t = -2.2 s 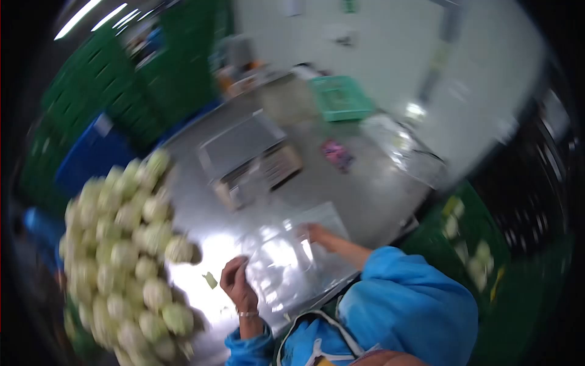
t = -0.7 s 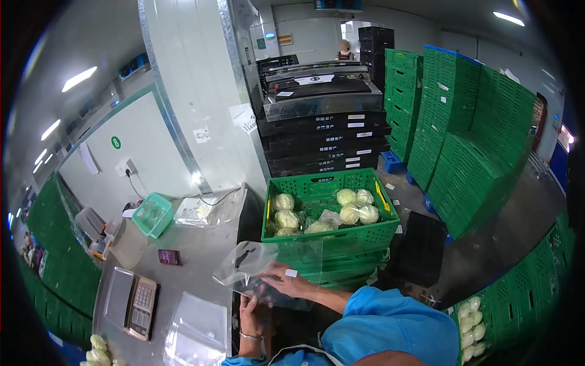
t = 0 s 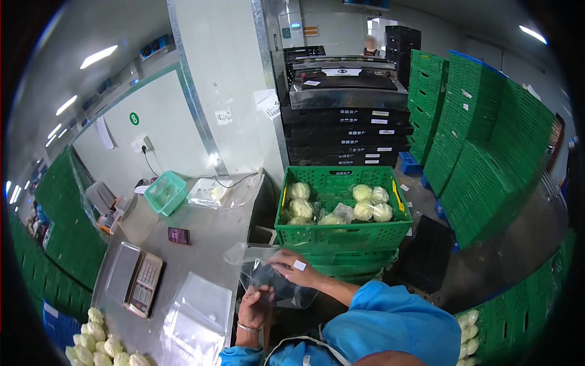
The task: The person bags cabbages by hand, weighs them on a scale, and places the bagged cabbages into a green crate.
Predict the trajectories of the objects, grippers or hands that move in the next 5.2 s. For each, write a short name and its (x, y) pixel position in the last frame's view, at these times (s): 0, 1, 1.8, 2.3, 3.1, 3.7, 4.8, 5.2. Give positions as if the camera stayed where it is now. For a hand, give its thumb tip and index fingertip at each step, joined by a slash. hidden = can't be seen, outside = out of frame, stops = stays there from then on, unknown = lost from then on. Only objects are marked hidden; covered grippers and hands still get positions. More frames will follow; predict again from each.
clear plastic bag: (272, 276) (271, 293) (296, 277) (306, 280) (302, 289) (282, 296) (293, 291) (294, 290)
left hand: (259, 293)/(257, 290) (261, 306)/(248, 278) (264, 285)/(275, 277) (275, 290)/(277, 290) (272, 292)/(267, 288) (242, 299)/(243, 297) (249, 291)/(249, 288) (249, 290)/(251, 288)
right hand: (274, 267)/(268, 262) (273, 273)/(265, 277) (297, 261)/(287, 259) (300, 265)/(288, 262) (296, 264)/(287, 263) (271, 273)/(265, 276) (282, 266)/(274, 268) (282, 264)/(276, 267)

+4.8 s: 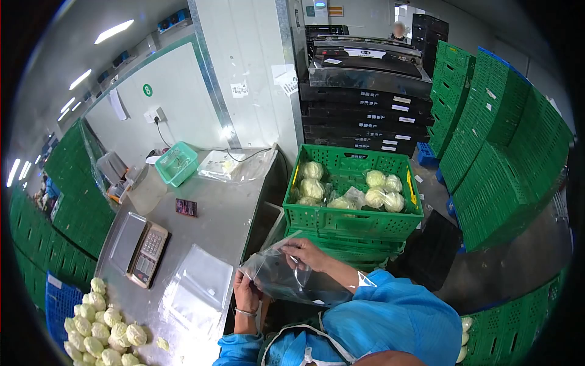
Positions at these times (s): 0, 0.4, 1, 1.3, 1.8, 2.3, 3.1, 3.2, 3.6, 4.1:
left hand: (248, 271)/(249, 267) (248, 269)/(251, 268) (252, 273)/(257, 269) (259, 276)/(269, 270) (266, 279)/(268, 276) (268, 280)/(269, 278) (265, 283)/(267, 278) (265, 282)/(265, 280) (262, 281)/(262, 281) (255, 279)/(258, 281)

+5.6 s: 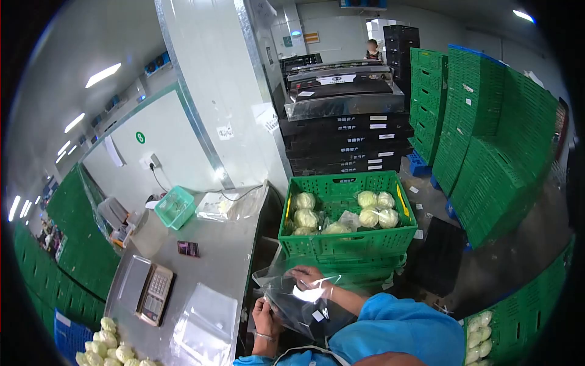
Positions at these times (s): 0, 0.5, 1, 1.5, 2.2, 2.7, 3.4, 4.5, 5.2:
right hand: (291, 270)/(286, 273) (293, 270)/(289, 272) (296, 268)/(291, 271) (296, 268)/(291, 272) (295, 270)/(291, 274) (296, 276)/(292, 280) (305, 272)/(299, 275) (299, 274)/(293, 278) (289, 275)/(285, 280)

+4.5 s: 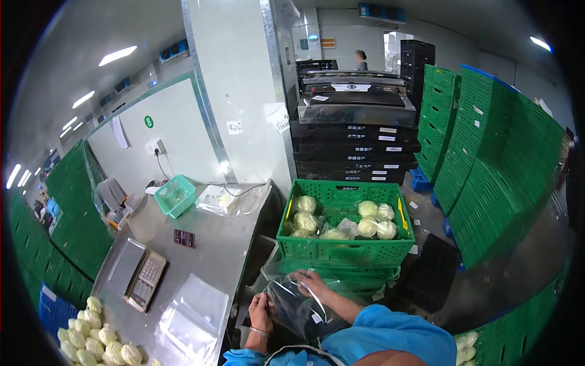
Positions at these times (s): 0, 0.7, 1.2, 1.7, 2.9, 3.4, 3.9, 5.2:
clear plastic bag: (302, 302) (295, 302) (296, 303) (286, 289) (378, 282) (414, 262) (412, 262) (413, 254)
left hand: (263, 293)/(267, 297) (255, 296)/(259, 300) (257, 297)/(262, 299) (239, 277)/(243, 279) (363, 269)/(367, 267) (398, 236)/(395, 232) (410, 247)/(409, 250) (412, 240)/(411, 241)
right hand: (295, 274)/(289, 278) (285, 275)/(280, 279) (289, 275)/(283, 280) (279, 264)/(272, 267) (371, 265)/(365, 265) (404, 229)/(397, 225) (412, 248)/(405, 245) (410, 242)/(403, 241)

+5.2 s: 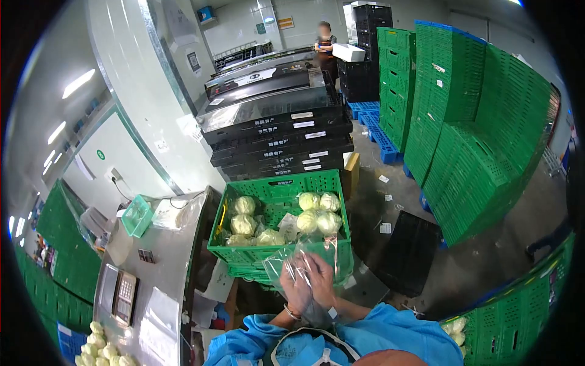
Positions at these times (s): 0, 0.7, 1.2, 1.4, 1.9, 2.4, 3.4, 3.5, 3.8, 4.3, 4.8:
clear plastic bag: (309, 277) (278, 293) (170, 329) (157, 346) (138, 343) (119, 345) (119, 360) (115, 360) (111, 360) (134, 362) outside
pale green cabbage: (117, 365) (117, 365) (117, 365) (117, 365) (117, 365) (117, 365) outside (117, 365) (114, 365) outside outside
left hand: (301, 263)/(304, 262) (258, 282)/(257, 276) (156, 334)/(158, 330) (143, 348)/(146, 345) (132, 348)/(135, 347) outside/(118, 365) outside outside outside outside outside
right hand: (306, 262)/(300, 259) (262, 281)/(259, 277) (158, 330)/(159, 329) (146, 342)/(147, 343) (129, 340)/(131, 343) (113, 347)/(115, 349) (112, 357)/(114, 358) (107, 356)/(110, 357) (100, 352)/(103, 353) (124, 355)/(127, 357) (141, 359)/(145, 360)

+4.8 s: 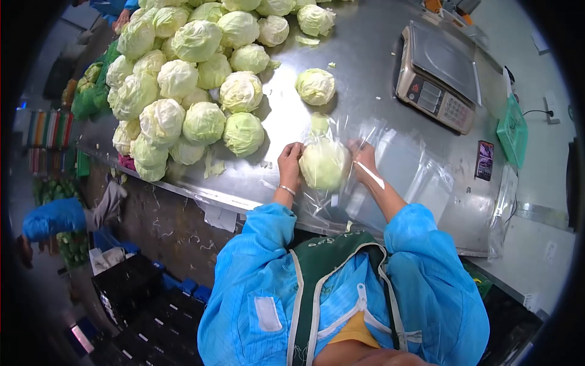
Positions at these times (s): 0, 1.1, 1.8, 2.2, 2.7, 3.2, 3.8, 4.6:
clear plastic bag: (331, 174) (367, 205) (354, 172) (331, 193) (330, 193) (336, 186) (332, 188) (330, 198)
pale green cabbage: (324, 165) (356, 188) (342, 168) (327, 171) (326, 177) (320, 175) (320, 181) (315, 187)
left hand: (297, 143)/(301, 144) (319, 164)/(321, 167) (330, 134)/(331, 136) (285, 190)/(293, 189) (319, 199)/(326, 208) (311, 213)/(317, 217) (320, 231)/(325, 232) (326, 220)/(337, 218)
right hand: (349, 141)/(346, 146) (436, 165)/(430, 167) (401, 160)/(401, 162) (370, 237)/(368, 232) (359, 228)/(358, 211) (379, 131)/(388, 125) (391, 114)/(391, 108) (345, 237)/(343, 231)

